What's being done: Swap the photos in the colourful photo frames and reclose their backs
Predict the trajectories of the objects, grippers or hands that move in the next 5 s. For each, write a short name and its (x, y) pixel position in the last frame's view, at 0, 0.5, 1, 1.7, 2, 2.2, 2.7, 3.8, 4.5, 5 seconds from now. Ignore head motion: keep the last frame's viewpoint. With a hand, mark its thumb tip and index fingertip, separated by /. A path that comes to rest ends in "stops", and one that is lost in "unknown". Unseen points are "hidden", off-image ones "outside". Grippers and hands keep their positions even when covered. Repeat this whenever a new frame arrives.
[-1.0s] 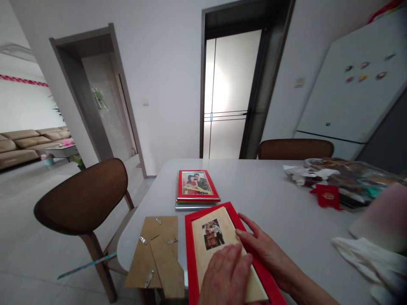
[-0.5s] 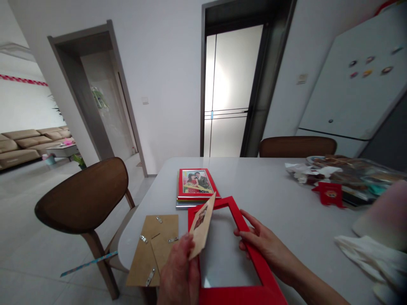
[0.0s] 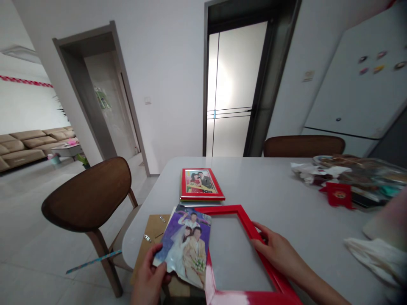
brown backing board with stand: (153, 241) (153, 241) (153, 241) (153, 241) (153, 241) (153, 241) (153, 241) (231, 249) (237, 248) (234, 250)
purple wedding photo with beige backing paper: (186, 246) (194, 250) (190, 238) (241, 250) (238, 248) (236, 248) (235, 250) (240, 224) hidden hidden
left hand: (167, 258)/(162, 244) (180, 289)/(187, 251) (184, 266)/(191, 237) (219, 270)/(211, 240) (226, 288)/(221, 253) (224, 281)/(214, 242) (240, 296)/(229, 253) (224, 280)/(229, 264) outside/(234, 264) outside/(225, 286)
right hand: (254, 236)/(249, 220) (234, 239)/(228, 223) (201, 231)/(200, 208) (255, 232)/(241, 215) (247, 231)/(232, 212) (246, 230)/(232, 217) (244, 236)/(239, 225) (261, 276)/(249, 238) (269, 274)/(256, 253) (275, 297)/(252, 259)

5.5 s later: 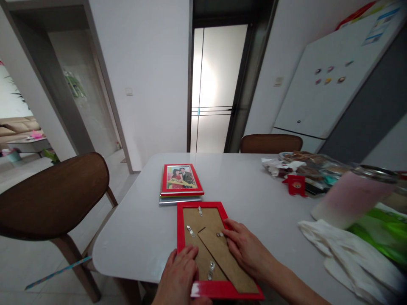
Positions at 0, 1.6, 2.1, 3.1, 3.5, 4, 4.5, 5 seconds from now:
red photo frame: (209, 245) (209, 245) (209, 245) (247, 227) (258, 220) (255, 223) stops
purple wedding photo with beige backing paper: hidden hidden hidden (247, 222) (257, 218) (255, 221) stops
red photo frame: (181, 178) (181, 178) (181, 178) (181, 178) (181, 178) (181, 178) (179, 193) (201, 239)
photo of couple in red dress and dark suit: (181, 177) (181, 177) (181, 177) (181, 177) (181, 177) (181, 177) (179, 191) hidden
left hand: outside/(200, 281) outside/(201, 281) (204, 294)/(199, 278) (236, 249)/(213, 213) (239, 248)/(237, 227) (188, 210)/(184, 203) (171, 206)/(173, 203) (214, 287)/(219, 251)
right hand: (229, 238)/(219, 232) (199, 217)/(194, 215) (198, 206)/(199, 209) (260, 218)/(254, 209) (270, 213)/(268, 208) (211, 201)/(208, 191) (183, 215)/(179, 208) (228, 224)/(215, 211)

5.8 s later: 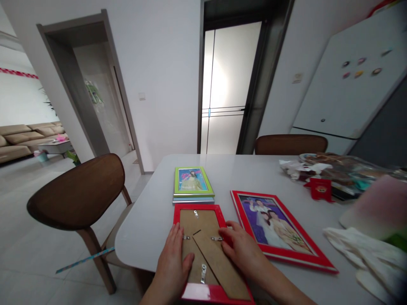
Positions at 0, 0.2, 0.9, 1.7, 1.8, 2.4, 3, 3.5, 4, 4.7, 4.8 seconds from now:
red photo frame: (208, 249) (205, 248) (205, 248) (205, 248) (205, 248) (205, 248) (205, 248) (205, 248) (211, 240) stops
brown backing board with stand: (207, 247) (203, 245) (203, 245) (203, 245) (203, 245) (203, 246) (197, 240) (145, 245) (133, 240) stops
photo of couple in red dress and dark suit: hidden hidden hidden hidden hidden hidden hidden (207, 245) (211, 238) (168, 238) (170, 240)
left hand: (187, 254)/(182, 229) (186, 254)/(182, 228) (181, 252)/(178, 227) (179, 251)/(178, 227) (179, 251)/(179, 228) (179, 251)/(179, 229) (184, 237)/(180, 222) (139, 232)/(142, 228) (219, 274)/(207, 229) (147, 250)/(140, 233) (147, 254)/(140, 238)
right hand: (224, 239)/(217, 233) (221, 233)/(215, 232) (196, 219)/(192, 213) (215, 276)/(200, 268) (215, 279)/(200, 272) (206, 272)/(199, 268) (207, 244)/(201, 228) (226, 233)/(222, 216) (227, 225)/(227, 202) (229, 228)/(223, 210) (230, 229)/(223, 213)

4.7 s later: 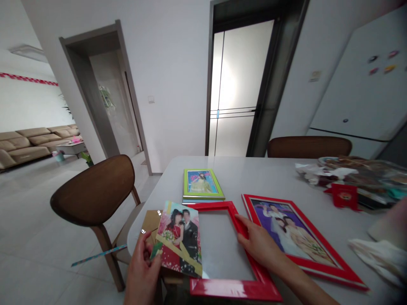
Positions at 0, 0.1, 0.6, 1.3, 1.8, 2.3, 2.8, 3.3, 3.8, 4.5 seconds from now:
brown backing board with stand: (153, 232) (153, 232) (153, 232) (153, 232) (153, 232) (153, 232) (159, 239) (211, 243) (223, 241) (221, 242)
photo of couple in red dress and dark suit: (179, 239) (181, 241) (186, 243) (201, 232) (225, 242) (222, 243) (222, 242) (222, 242) hidden hidden
left hand: (160, 249)/(152, 232) (159, 253)/(152, 237) (176, 268)/(177, 243) (189, 233)/(189, 222) (207, 272)/(208, 242) (208, 272)/(212, 247) (148, 262)/(155, 244) (201, 271)/(206, 255) (216, 273)/(222, 265) (228, 304)/(216, 261)
right hand: (242, 233)/(235, 214) (242, 233)/(235, 217) (221, 234)/(216, 218) (217, 224)/(211, 216) (233, 225)/(225, 215) (229, 226)/(230, 219) (193, 245)/(191, 229) (231, 266)/(225, 241) (246, 274)/(237, 251) (237, 241)/(234, 236)

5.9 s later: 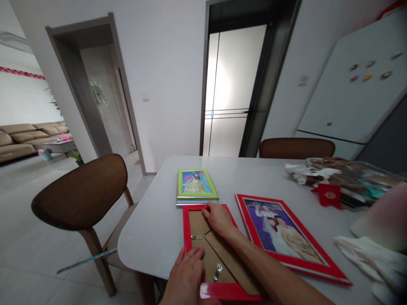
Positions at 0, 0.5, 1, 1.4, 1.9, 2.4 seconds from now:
red photo frame: (216, 247) (216, 247) (216, 247) (235, 230) (290, 222) (286, 231)
brown backing board with stand: (213, 247) (213, 247) (213, 247) (230, 225) hidden hidden
photo of couple in red dress and dark suit: hidden hidden hidden hidden (285, 219) (283, 228)
left hand: outside/(208, 276) outside/(207, 283) (215, 298)/(213, 276) (238, 279)/(229, 271) (290, 253)/(250, 213) (271, 264)/(257, 230)
right hand: (205, 209)/(205, 211) (226, 287)/(215, 285) outside/(216, 276) (261, 251)/(245, 242) (311, 225)/(305, 207) (312, 232)/(301, 219)

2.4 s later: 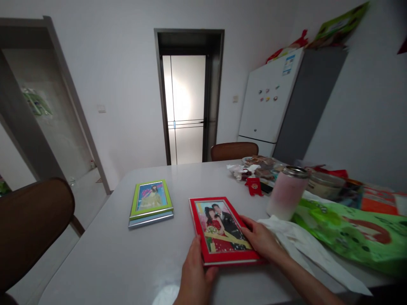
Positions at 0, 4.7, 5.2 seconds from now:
red photo frame: (221, 229) (210, 212) (210, 212)
photo of couple in red dress and dark suit: (221, 226) (210, 210) (210, 210)
lime green photo frame: (151, 198) (147, 208) (152, 218)
left hand: (210, 266)/(200, 235) (151, 225)/(150, 219) (156, 247)/(154, 227)
right hand: (239, 224)/(234, 214) (173, 223)/(175, 213) (166, 223)/(163, 218)

